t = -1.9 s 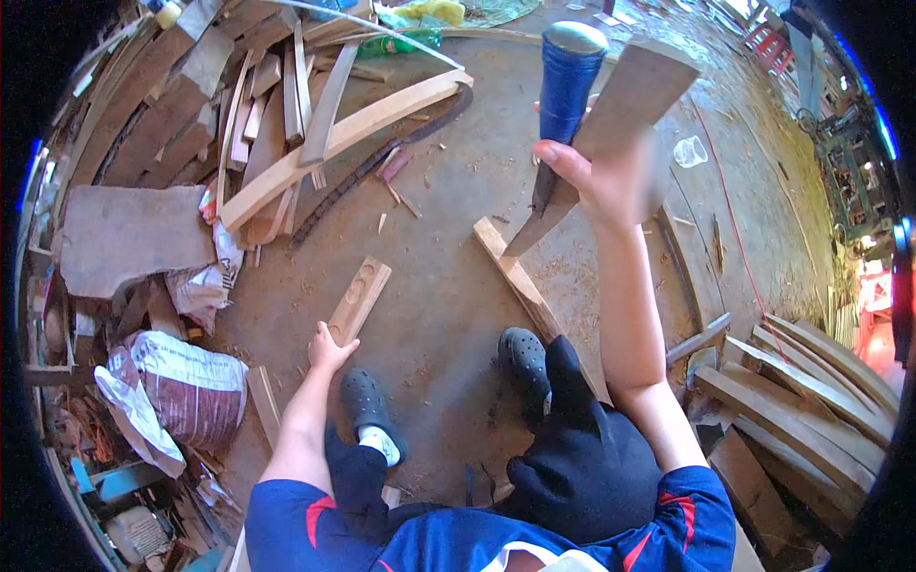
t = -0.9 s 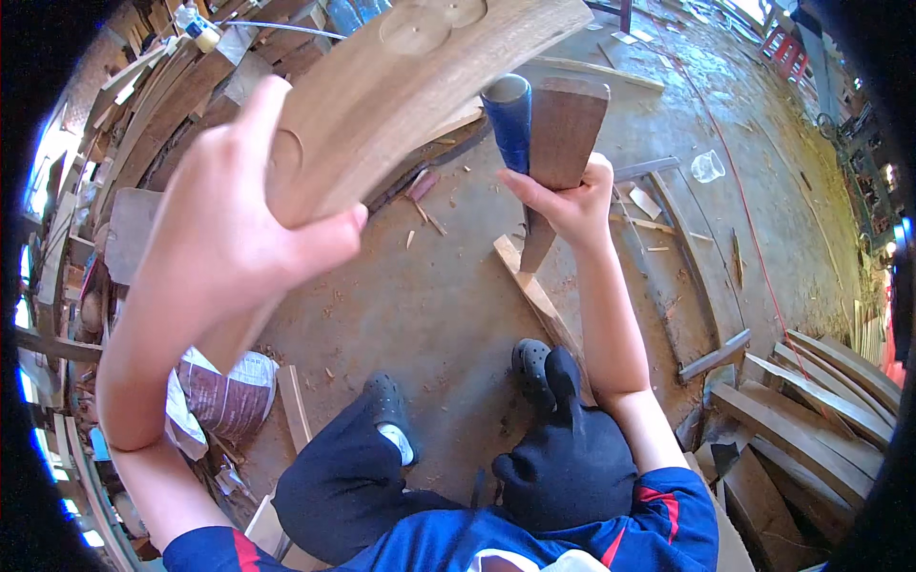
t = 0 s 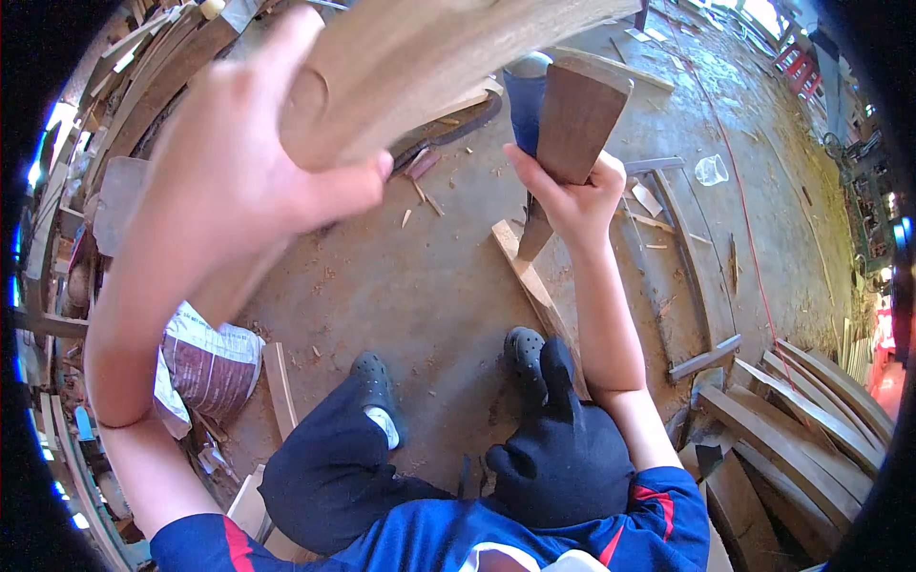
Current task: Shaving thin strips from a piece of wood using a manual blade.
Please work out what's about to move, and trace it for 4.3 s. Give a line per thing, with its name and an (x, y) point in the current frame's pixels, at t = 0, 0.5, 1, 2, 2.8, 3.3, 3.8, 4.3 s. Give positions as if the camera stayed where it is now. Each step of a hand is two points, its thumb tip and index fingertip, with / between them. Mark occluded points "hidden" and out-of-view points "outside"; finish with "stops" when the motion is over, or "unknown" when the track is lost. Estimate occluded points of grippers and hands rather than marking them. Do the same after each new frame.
short wooden block with round recesses: (379, 79) (320, 105) (265, 208) (305, 222) (285, 193) (376, 220) (269, 204) (405, 220)
blue-handled chisel: (525, 117) (530, 116) (534, 120) (545, 117) (539, 117) (532, 127) (541, 123) (540, 127)
left hand: (366, 144)/(347, 24) (379, 134)/(326, 30) (429, 122)/outside (507, 132)/(377, 56) (158, 207)/(383, 198) (317, 146)/(436, 249) (313, 209)/(433, 245) (242, 161)/(470, 209)

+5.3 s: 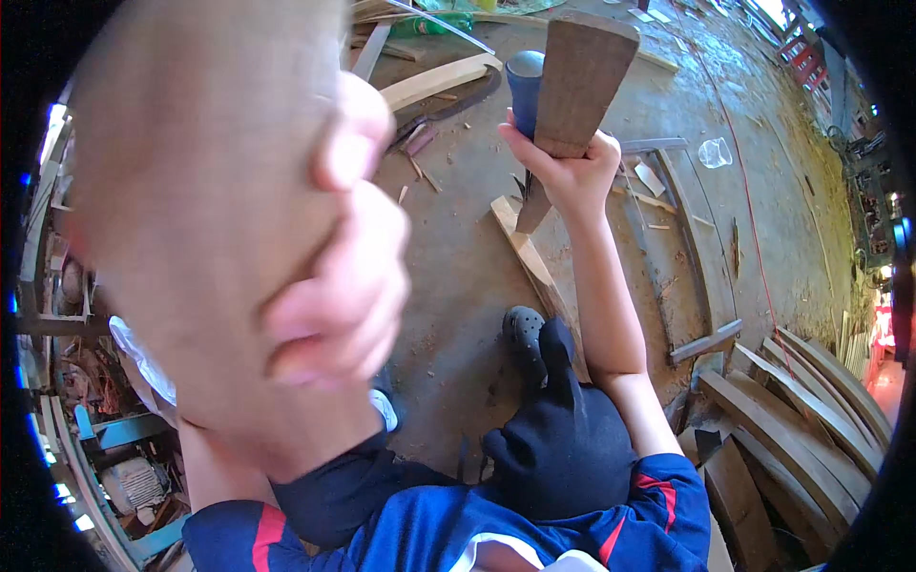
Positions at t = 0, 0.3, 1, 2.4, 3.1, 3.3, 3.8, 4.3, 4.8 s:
short wooden block with round recesses: (222, 214) (235, 221) (303, 197) (379, 187) (324, 200) (341, 233) (353, 278) (346, 290) (346, 290)
blue-handled chisel: (524, 107) (536, 103) (539, 114) (542, 125) (540, 151) (561, 146) (580, 145) (343, 245) (375, 275)
long dark wooden slat: (567, 122) (577, 122) (582, 124) (586, 123) (593, 142) (613, 141) (601, 165) (389, 222) (434, 254)
left hand: (96, 158)/(437, 171) (153, 180)/(427, 211) (209, 141)/(440, 223) (277, 141)/(448, 236) (299, 198)/(349, 242) (325, 256)/(324, 242) (368, 300)/(343, 283) (329, 287)/(327, 230) (351, 304)/(364, 274)
right hand: (505, 133)/(522, 127) (513, 125)/(530, 124) (514, 131)/(532, 125) (520, 130)/(537, 120) (512, 161)/(545, 133) (527, 152)/(573, 113) (565, 133)/(583, 117) (351, 258)/(352, 229) (378, 283)/(386, 221)

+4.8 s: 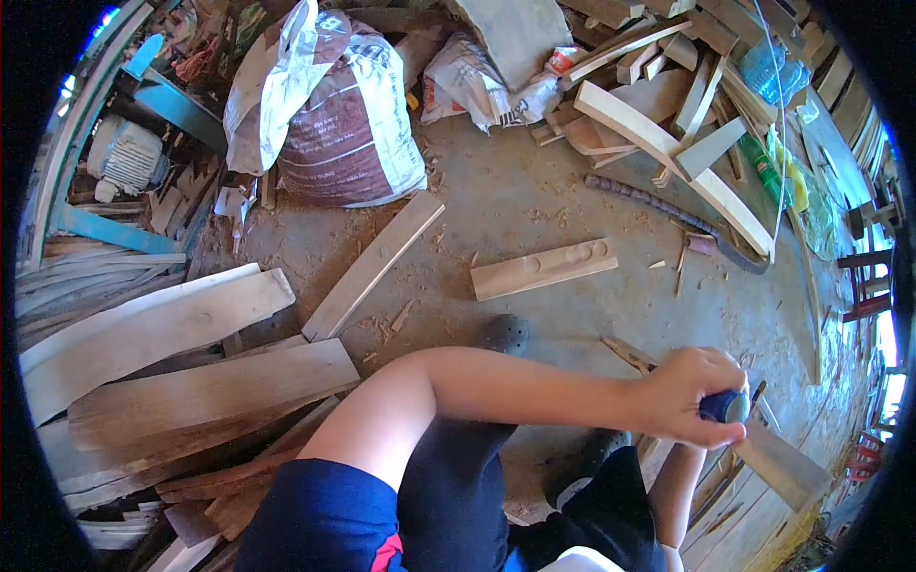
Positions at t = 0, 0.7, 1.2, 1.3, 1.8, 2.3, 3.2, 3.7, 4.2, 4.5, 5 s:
blue-handled chisel: (716, 405) (723, 451) (724, 448) (724, 447) (725, 445) (726, 446) (711, 441) (714, 442) (706, 451) (710, 427) (771, 338)
long dark wooden slat: (751, 443) (749, 489) (753, 487) (753, 487) (755, 487) (756, 487) (740, 490) (743, 488) (732, 495) (745, 480) (782, 368)
left hand: (733, 445)/(724, 406) (728, 486)/(737, 443) (725, 485)/(737, 441) (726, 484)/(738, 439) (723, 484)/(738, 438) (723, 483)/(738, 439) (731, 419)/(743, 407) (729, 423)/(743, 411) (738, 410)/(732, 404) (718, 354)/(714, 376) (498, 293)/(489, 248)
right hand: (695, 396)/(727, 354) (706, 441)/(738, 404) (700, 441)/(735, 402) (699, 440)/(736, 401) (697, 436)/(735, 398) (694, 437)/(734, 397) (673, 446)/(737, 397) (665, 453)/(733, 400) (659, 415)/(710, 392) (682, 418)/(711, 389) (776, 319)/(786, 320)

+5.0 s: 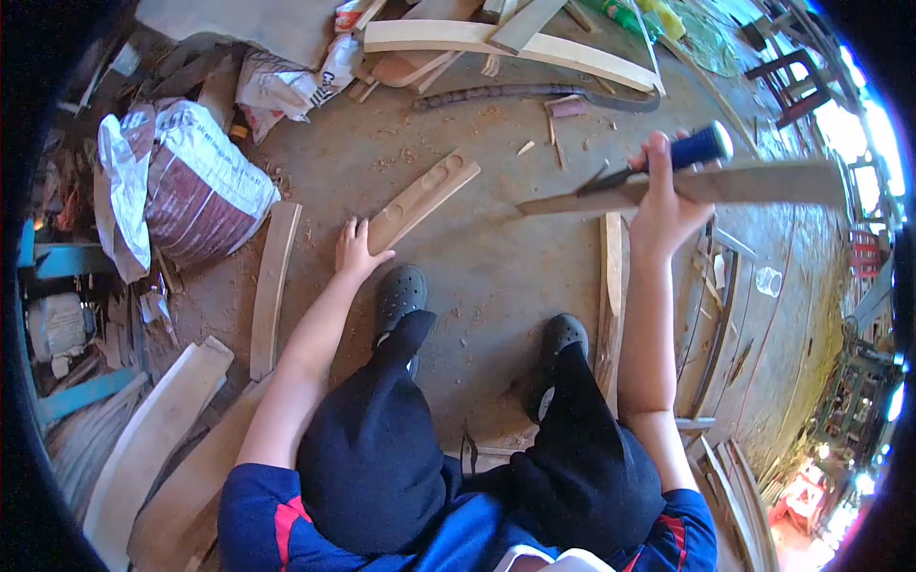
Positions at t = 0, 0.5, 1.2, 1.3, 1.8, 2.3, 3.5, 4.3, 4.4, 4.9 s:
short wooden block with round recesses: (412, 204) (440, 187) (468, 196) (468, 196) hidden hidden (368, 212) (445, 227) (465, 193) (525, 226)
blue-handled chisel: (661, 160) (641, 145) (632, 142) (632, 139) (626, 126) (631, 119) (590, 126) (587, 128) (586, 120) (596, 142)
long dark wooden slat: (694, 189) (695, 159) (686, 138) (685, 132) (663, 137) (664, 138) (624, 139) (616, 149) (617, 141) (631, 141)
left hand: (390, 252)/(361, 218) (444, 204)/(430, 182) (637, 176)/(646, 134) (642, 164)/(646, 119) (628, 124)/(629, 91) (638, 123)/(633, 84) (353, 252)/(333, 191) (477, 379)/(389, 283) (504, 356)/(421, 287) (490, 354)/(428, 295)
right hand: (654, 137)/(673, 134) (647, 159)/(659, 103) (661, 149)/(654, 131) (665, 150)/(657, 129) (667, 149)/(657, 113) (650, 143)/(653, 116) (574, 137)/(588, 122) (570, 142)/(581, 134) (569, 142)/(583, 131) (572, 147)/(587, 138)

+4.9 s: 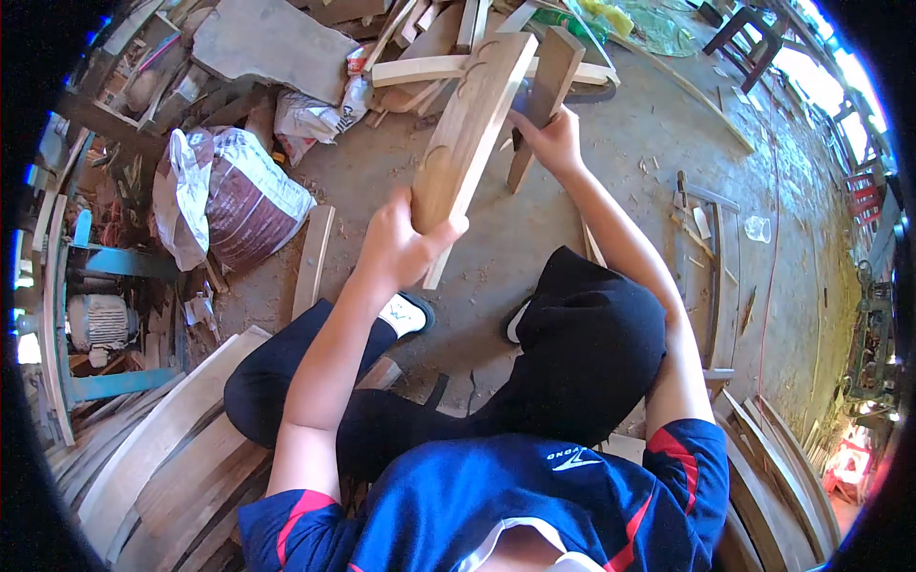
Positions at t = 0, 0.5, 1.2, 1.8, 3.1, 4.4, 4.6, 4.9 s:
short wooden block with round recesses: (465, 143) (454, 128) (464, 145) (448, 249) (463, 254) (455, 245) (435, 199) (454, 158)
blue-handled chisel: (521, 107) (523, 106) (528, 108) (529, 124) (528, 121) (547, 126) (550, 120) (546, 117)
long dark wooden slat: (544, 100) (550, 104) (554, 104) (561, 118) (564, 111) (583, 126) (584, 119) (580, 116)
left hand: (458, 222)/(421, 202) (469, 236)/(417, 208) (474, 230)/(437, 214) (466, 289)/(433, 282) (536, 121)/(527, 100) (467, 260)/(459, 270) (452, 232)/(437, 229) (458, 203)/(428, 181)
right hand: (504, 113)/(517, 107) (515, 115)/(519, 106) (515, 114)/(524, 106) (519, 134)/(543, 100) (544, 118)/(551, 109) (529, 132)/(546, 124) (533, 125)/(547, 117) (533, 119)/(546, 112)

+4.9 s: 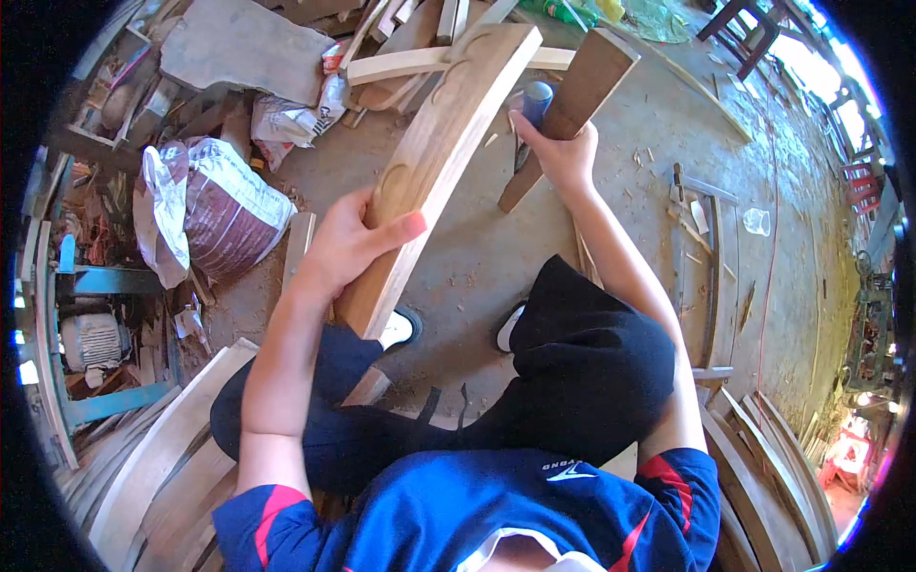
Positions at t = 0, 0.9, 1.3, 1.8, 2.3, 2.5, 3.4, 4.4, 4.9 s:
short wooden block with round recesses: (429, 164) (434, 164) (463, 158) (460, 173) (446, 170) (481, 172) (465, 169) (411, 179) (447, 259)
blue-handled chisel: (531, 114) (516, 121) (516, 117) (518, 120) (512, 126) (519, 131) (504, 130) (517, 140) (509, 139)
long dark wooden slat: (568, 112) (554, 115) (555, 111) (552, 112) (550, 117) (548, 116) (540, 115) (557, 120) (544, 125)
left hand: (428, 223)/(400, 194) (421, 167)/(469, 154) (464, 151)/(498, 162) (442, 162)/(497, 213) (421, 221)/(500, 208) (455, 199)/(492, 235) (438, 214)/(484, 229) (368, 195)/(437, 229) (464, 265)/(436, 272)
right hand: (515, 117)/(530, 108) (500, 129)/(519, 115) (500, 131)/(518, 117) (498, 132)/(518, 116) (499, 135)/(517, 117) (495, 140)/(514, 118) (492, 143)/(509, 122) (500, 152)/(515, 131) (490, 156)/(500, 132)

